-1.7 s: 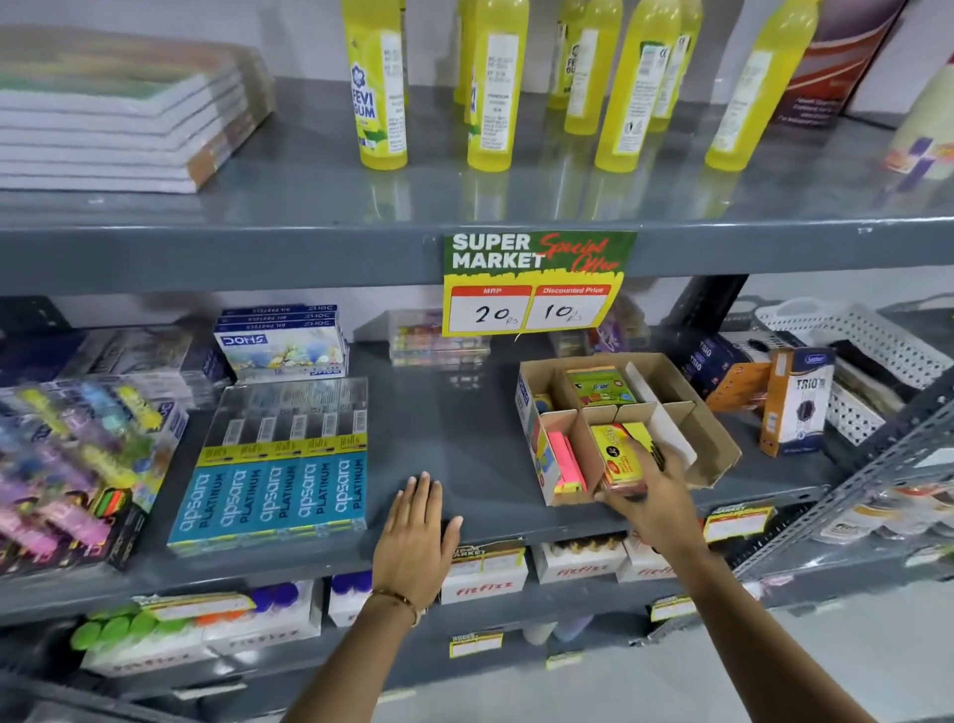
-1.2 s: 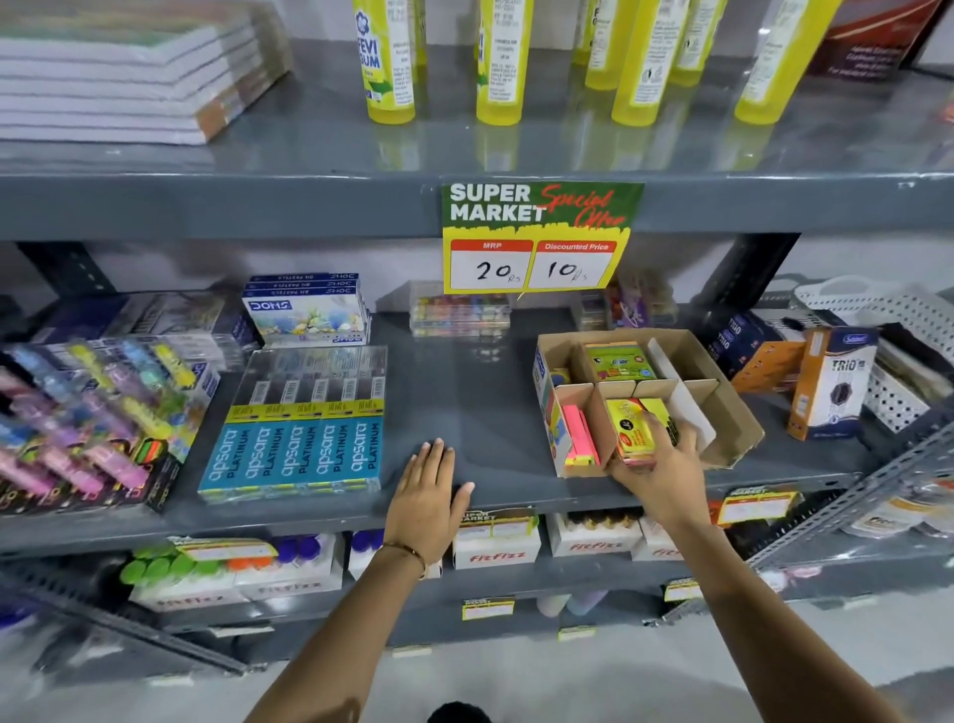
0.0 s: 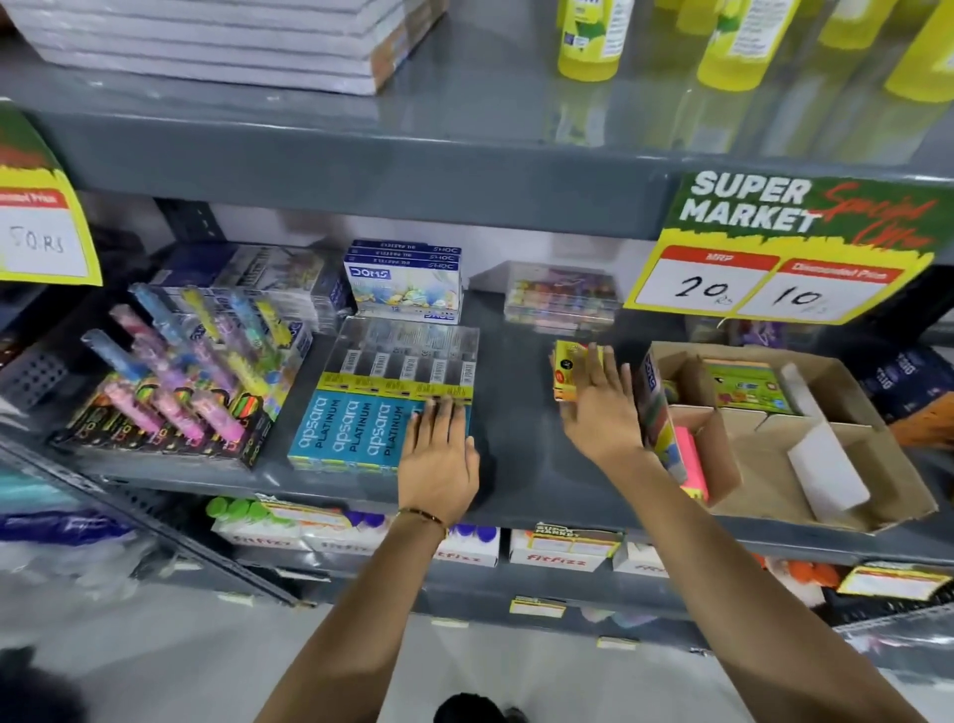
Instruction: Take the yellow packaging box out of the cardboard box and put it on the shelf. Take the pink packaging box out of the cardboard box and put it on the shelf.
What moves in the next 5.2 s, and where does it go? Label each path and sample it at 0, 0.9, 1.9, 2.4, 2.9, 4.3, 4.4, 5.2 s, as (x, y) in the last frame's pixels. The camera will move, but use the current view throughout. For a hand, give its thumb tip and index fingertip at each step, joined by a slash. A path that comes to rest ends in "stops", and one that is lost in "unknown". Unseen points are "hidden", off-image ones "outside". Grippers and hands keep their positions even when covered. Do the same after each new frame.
yellow packaging box: (575, 370) (521, 465) (521, 465) (521, 465) (521, 465) hidden hidden hidden
orange packaging box: hidden (604, 400) (612, 506) stops
pink packaging box: hidden hidden (579, 381) (542, 372) (519, 400) stops
yellow packaging box: hidden hidden hidden (595, 374) (584, 376) (517, 453) (521, 460) (521, 460)
right hand: (567, 395)/(583, 347) (587, 402)/(584, 354) (601, 416)/(589, 370) (572, 426)/(548, 396) (563, 404)/(553, 380) (527, 511)/(523, 491) (536, 450)/(541, 435) (567, 410)/(595, 402)

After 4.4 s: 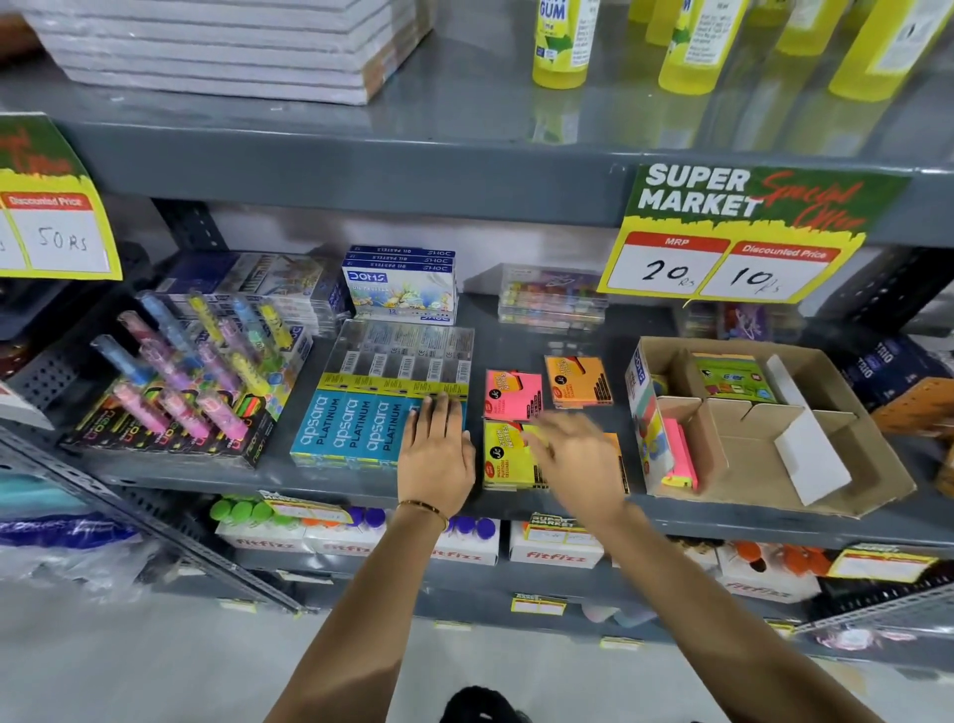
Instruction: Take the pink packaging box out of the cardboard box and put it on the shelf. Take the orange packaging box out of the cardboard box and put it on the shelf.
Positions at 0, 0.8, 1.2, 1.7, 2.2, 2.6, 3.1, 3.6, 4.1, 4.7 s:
orange packaging box: (577, 380) (579, 385) (586, 453) (591, 459) stops
pink packaging box: hidden (563, 378) (563, 378) (571, 383) (564, 360) (505, 382) (505, 382) (523, 367) (784, 442) (744, 461)
left hand: (460, 434)/(452, 402) (459, 436)/(451, 404) (461, 430)/(450, 405) (460, 434)/(450, 406) (460, 433)/(449, 404) (462, 438)/(451, 407) (461, 435)/(451, 408) (465, 431)/(455, 397) (529, 450)/(519, 422) (529, 448)/(518, 422)
right hand: (530, 442)/(535, 428) (558, 403)/(586, 395) (561, 470)/(599, 463) (572, 395)/(592, 388) (536, 376)/(574, 378) (476, 404)/(524, 389) (473, 402)/(530, 377) (496, 388)/(549, 369) (742, 461)/(789, 451) (714, 475)/(749, 463)

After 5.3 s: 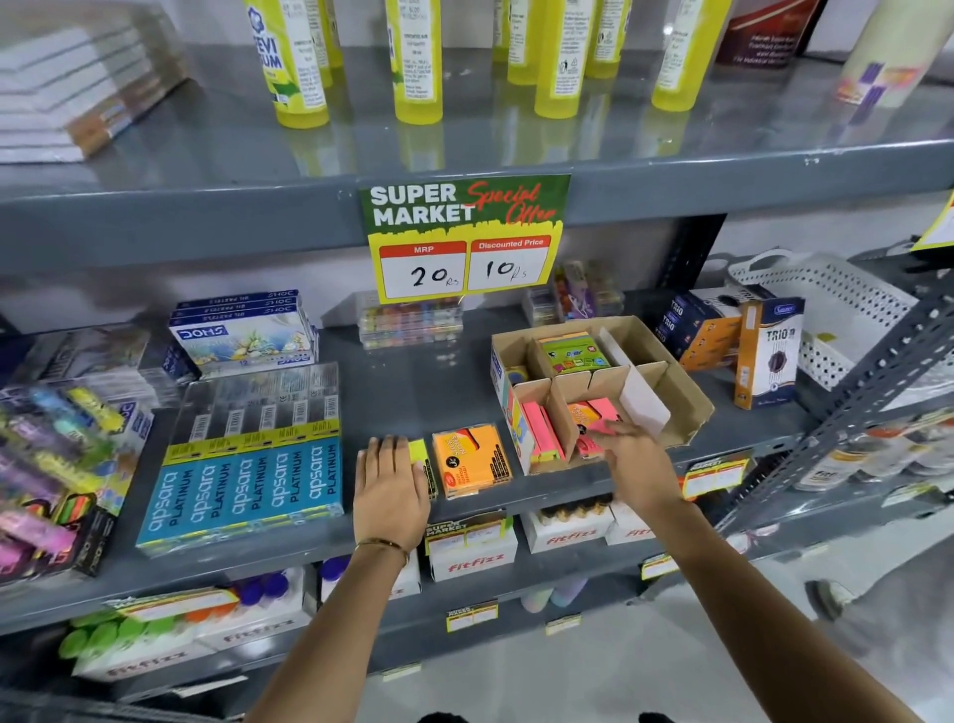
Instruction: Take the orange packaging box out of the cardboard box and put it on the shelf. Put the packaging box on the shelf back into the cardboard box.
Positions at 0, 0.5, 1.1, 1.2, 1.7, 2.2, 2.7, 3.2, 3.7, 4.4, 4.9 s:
yellow packaging box: (422, 462) (422, 462) (422, 462) (422, 462) (422, 462) (422, 462) (422, 462) (422, 462) (422, 462) (422, 462) (391, 470)
orange packaging box: (471, 458) (471, 458) (465, 456) (465, 456) (467, 463) (465, 460) (534, 392) (593, 416) (595, 421) stops
left hand: (411, 466)/(399, 448) (414, 463)/(401, 441) (413, 465)/(398, 443) (411, 465)/(397, 444) (415, 464)/(404, 450) (416, 461)/(404, 453) (475, 461)/(464, 440) (502, 472)/(494, 446) (503, 471)/(496, 445) (489, 456)/(483, 430) (314, 473)/(306, 451)
right hand: (613, 450)/(585, 427) (541, 425)/(534, 400) (438, 487)/(479, 444) (441, 485)/(478, 447) (445, 498)/(475, 460) (444, 493)/(481, 452) (523, 440)/(541, 411) (573, 450)/(599, 420) (603, 448)/(590, 409) (615, 429)/(589, 400) (368, 492)/(418, 445)

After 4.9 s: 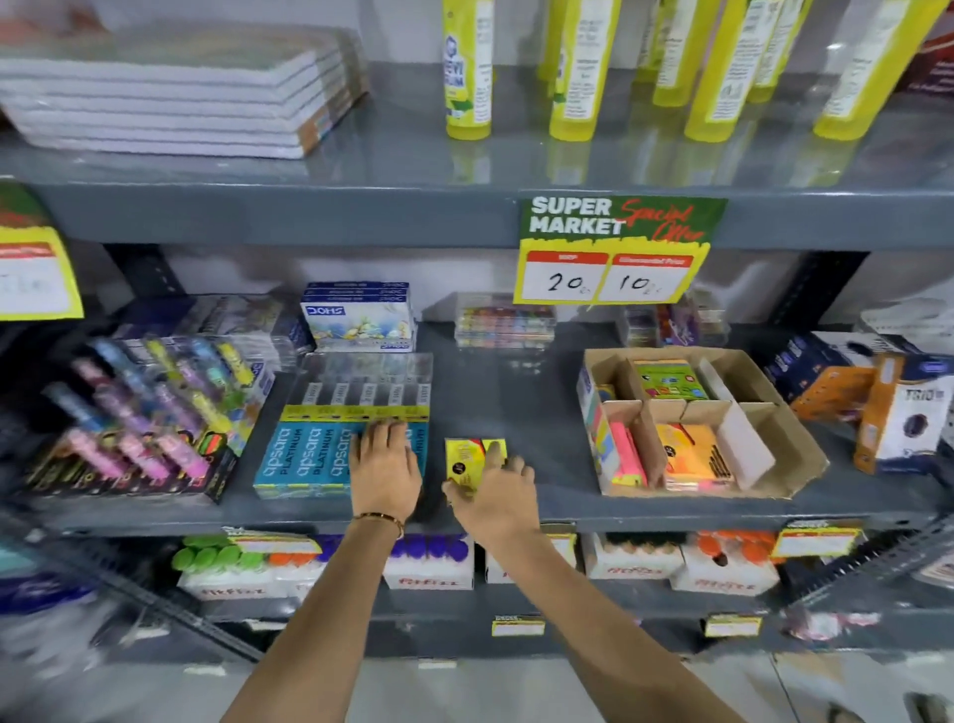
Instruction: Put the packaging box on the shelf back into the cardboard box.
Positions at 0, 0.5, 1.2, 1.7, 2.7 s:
yellow packaging box: (474, 462) (472, 459) (699, 433) (704, 438) (732, 452)
left hand: (402, 452)/(398, 430) (405, 460)/(397, 429) (548, 466)/(543, 450) (546, 465)/(543, 447) (669, 496)/(687, 449)
right hand: (449, 479)/(499, 444) (456, 487)/(495, 456) (665, 469)/(696, 440) (670, 452)/(683, 438) (728, 488)/(702, 424)

